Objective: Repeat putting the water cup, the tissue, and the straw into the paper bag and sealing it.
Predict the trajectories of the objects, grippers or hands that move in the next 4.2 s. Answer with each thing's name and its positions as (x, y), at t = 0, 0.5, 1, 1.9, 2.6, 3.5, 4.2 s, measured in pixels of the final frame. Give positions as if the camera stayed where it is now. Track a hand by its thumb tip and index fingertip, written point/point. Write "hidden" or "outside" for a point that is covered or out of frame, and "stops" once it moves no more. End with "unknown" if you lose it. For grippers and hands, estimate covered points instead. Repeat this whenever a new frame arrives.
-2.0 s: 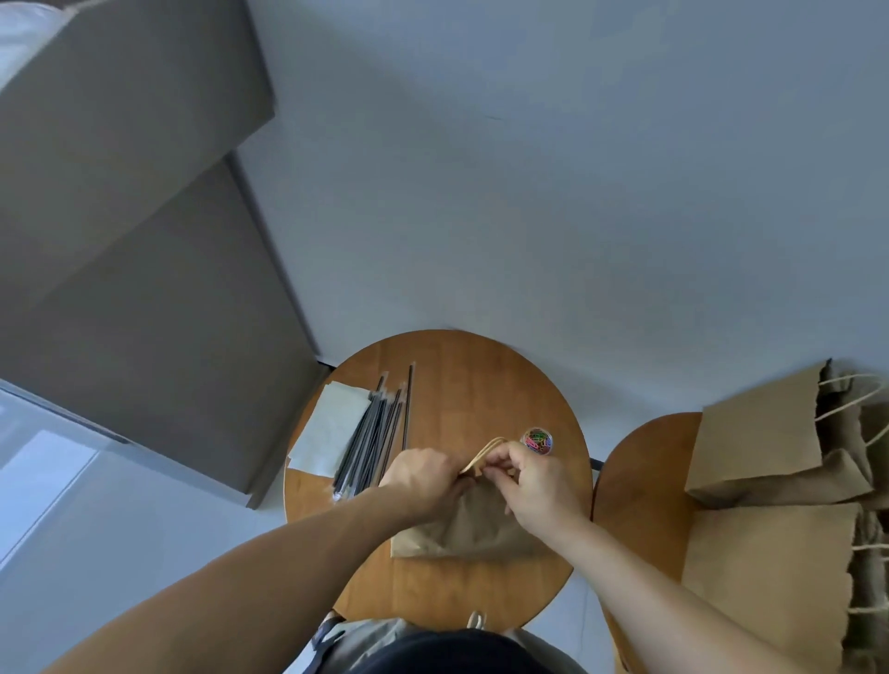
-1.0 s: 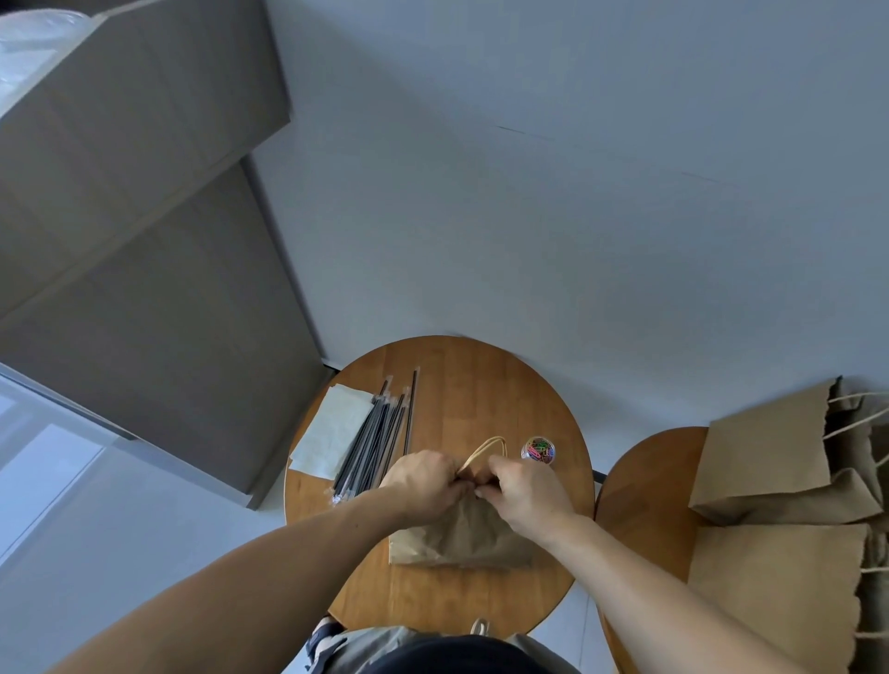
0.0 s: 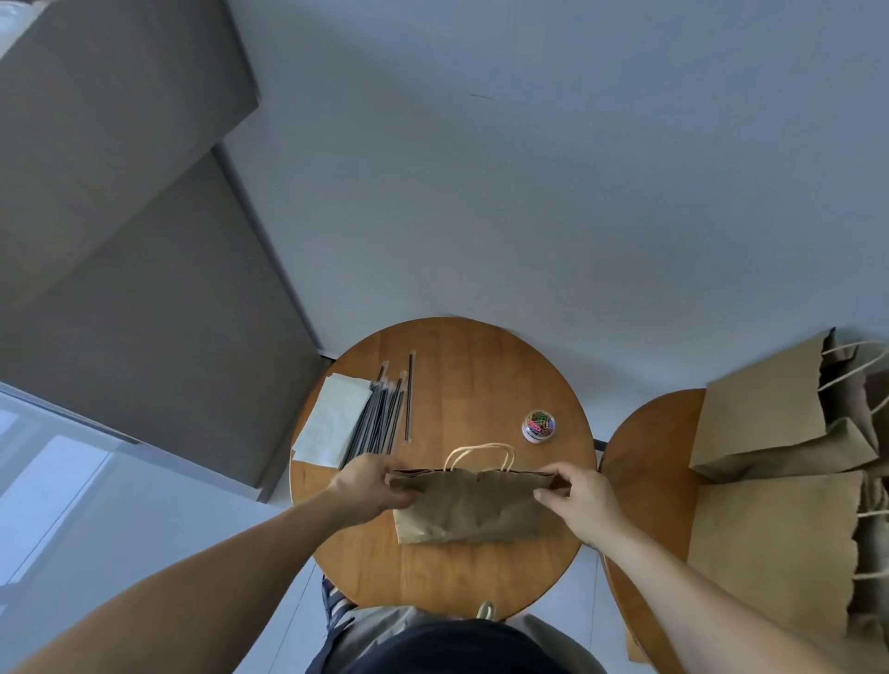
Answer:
brown paper bag: (468, 504) (466, 498) (399, 398) hidden outside outside outside
small paper clip: (475, 475) (440, 409) (391, 317) hidden hidden outside outside
left hand: (413, 496)/(421, 484) (407, 480)/(399, 498) (320, 380)/(328, 379) unknown
right hand: (532, 492)/(531, 475) (522, 468)/(525, 476) (472, 341)/(474, 349) unknown

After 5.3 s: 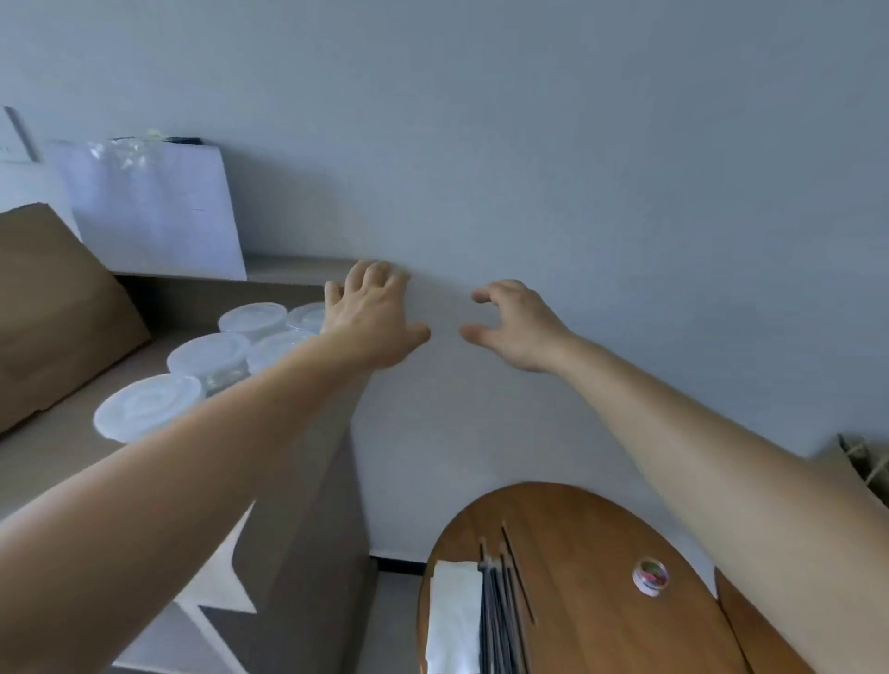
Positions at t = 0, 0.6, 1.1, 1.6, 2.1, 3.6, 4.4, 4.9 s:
brown paper bag: hidden outside outside outside (863, 619) (623, 589) (626, 597) (626, 597)
left hand: (424, 322)/(402, 270) (644, 415)/(634, 373) (788, 497)/(770, 454) (843, 548)/(815, 501) (764, 556)/(746, 513) (577, 591)/(574, 603) (601, 618)/(580, 553) (571, 468)/(546, 426)
right hand: (462, 329)/(478, 294) (702, 432)/(724, 412) outside outside (884, 595)/outside (658, 595)/(666, 598) (680, 611)/(665, 576) (614, 471)/(614, 448)

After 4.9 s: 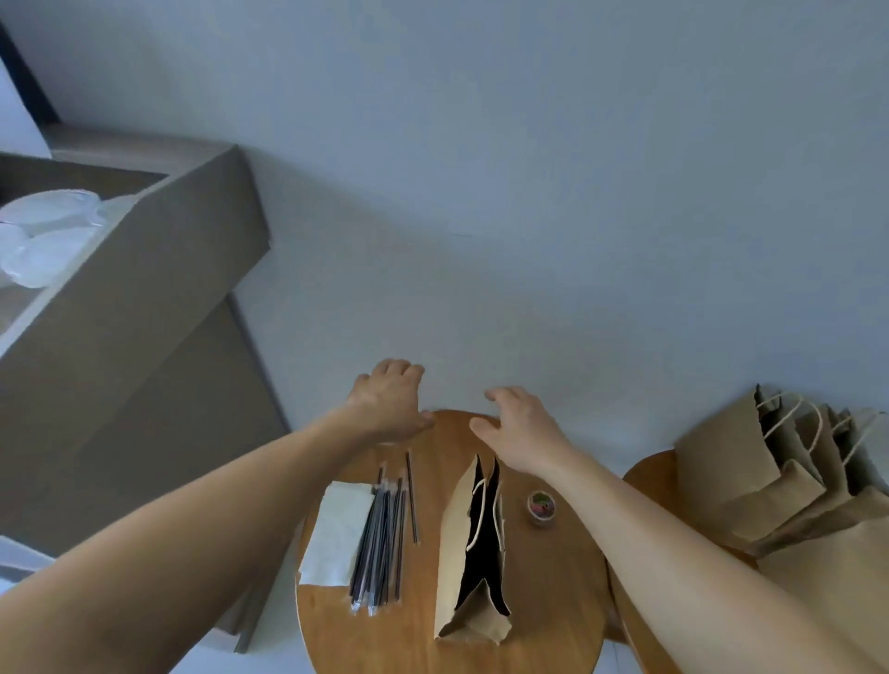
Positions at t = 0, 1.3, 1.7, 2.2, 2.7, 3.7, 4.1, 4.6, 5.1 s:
brown paper bag: (472, 553) (472, 553) (472, 553) (472, 553) (472, 553) (472, 553) (471, 544) (470, 549) (479, 527)
clear lidded water cup: hidden outside outside outside (283, 220) (486, 426) (489, 435) (492, 441) (492, 526)
left hand: (430, 408)/(418, 360) outside outside outside (222, 229)/(215, 163) (455, 566)/(462, 494) (472, 539)/(454, 537) (442, 533)/(439, 542) (437, 525)/(439, 533)
right hand: (473, 415)/(488, 388) outside outside outside (251, 234)/(273, 139) (473, 441)/(488, 381) (474, 451)/(494, 391) (474, 462)/(501, 399) (488, 557)/(474, 482)

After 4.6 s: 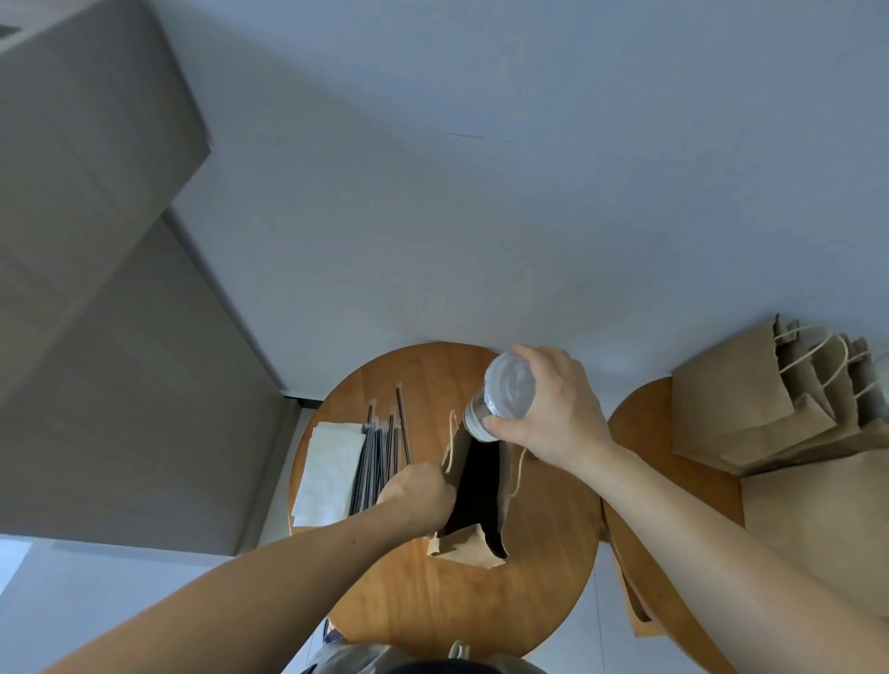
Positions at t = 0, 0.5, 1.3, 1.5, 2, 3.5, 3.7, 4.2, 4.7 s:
brown paper bag: (472, 497) (481, 474) (484, 469) (485, 471) (469, 480) stops
clear lidded water cup: (501, 395) (500, 482) (449, 492) (448, 496) (471, 487) stops
left hand: (443, 484)/(439, 492) (437, 476)/(439, 483) (412, 489)/(413, 489) (417, 487)/(421, 490) (447, 488)/(430, 455) (302, 443)/(300, 454) (299, 453)/(296, 460) (291, 467)/(291, 459) (324, 442)/(328, 450)
right hand: (482, 420)/(513, 345) (496, 515)/(479, 436) (450, 511)/(449, 458) (448, 516)/(445, 457) (467, 465)/(468, 455) (350, 461)/(355, 469) (341, 460)/(350, 478) (354, 462)/(354, 476) (346, 447)/(344, 438)

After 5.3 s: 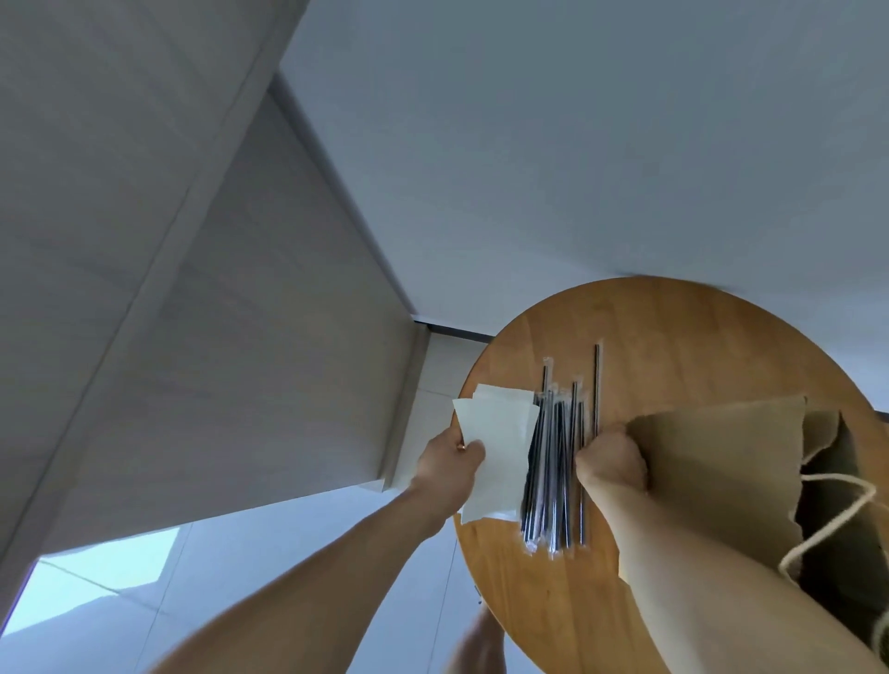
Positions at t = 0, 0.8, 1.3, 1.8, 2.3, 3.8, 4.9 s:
brown paper bag: (757, 500) (757, 500) (757, 500) (757, 500) (757, 500) (765, 529) (749, 536)
white tissue: (496, 456) (594, 382) (783, 351) outside outside (732, 541) (836, 606)
wrapped black straw: (597, 392) (597, 363) (710, 340) outside (866, 390) (734, 540) (839, 609)
left hand: (474, 441)/(484, 435) (570, 367)/(587, 369) (754, 318)/(753, 306) outside (810, 661)/(724, 502) (677, 525)/(684, 561) (851, 626)/(776, 579)
right hand: (594, 457)/(604, 444) (599, 474)/(613, 460) (784, 399)/(841, 337) outside (867, 413)/(845, 384) (730, 533)/(718, 524) outside/(876, 482)

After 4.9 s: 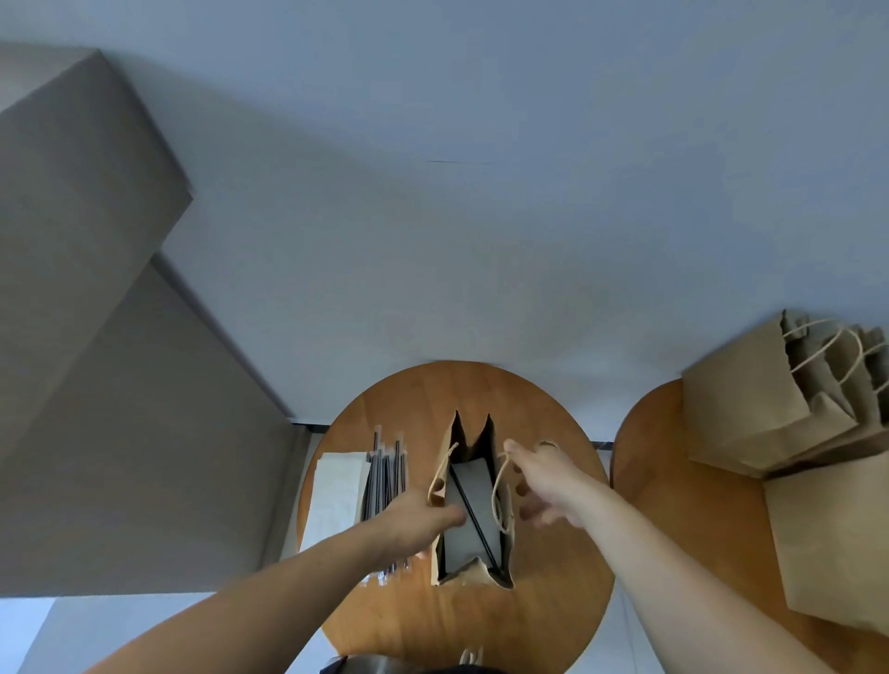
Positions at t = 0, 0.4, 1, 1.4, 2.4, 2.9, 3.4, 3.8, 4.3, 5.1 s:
brown paper bag: (471, 507) (469, 506) (482, 509) (490, 521) (513, 507) (523, 495) (522, 496) (519, 496) (513, 508) (495, 526)
small paper clip: hidden hidden hidden hidden hidden hidden hidden hidden (538, 422) (503, 488)
left hand: (471, 519)/(452, 512) (476, 546)/(479, 521) (462, 511)/(461, 519) (461, 506)/(469, 502) (485, 473)/(476, 479) (490, 471)/(490, 473) (487, 471)/(490, 472) (484, 472)/(483, 482) (483, 478)/(471, 492) (485, 490)/(471, 495)
right hand: (506, 442)/(519, 455) (484, 485)/(472, 504) (500, 481)/(495, 462) (504, 495)/(517, 492) (560, 446)/(554, 458) (545, 455)/(547, 464) (548, 458)/(550, 464) (547, 459)/(544, 450) (538, 425)/(530, 413) (511, 488)/(506, 493)

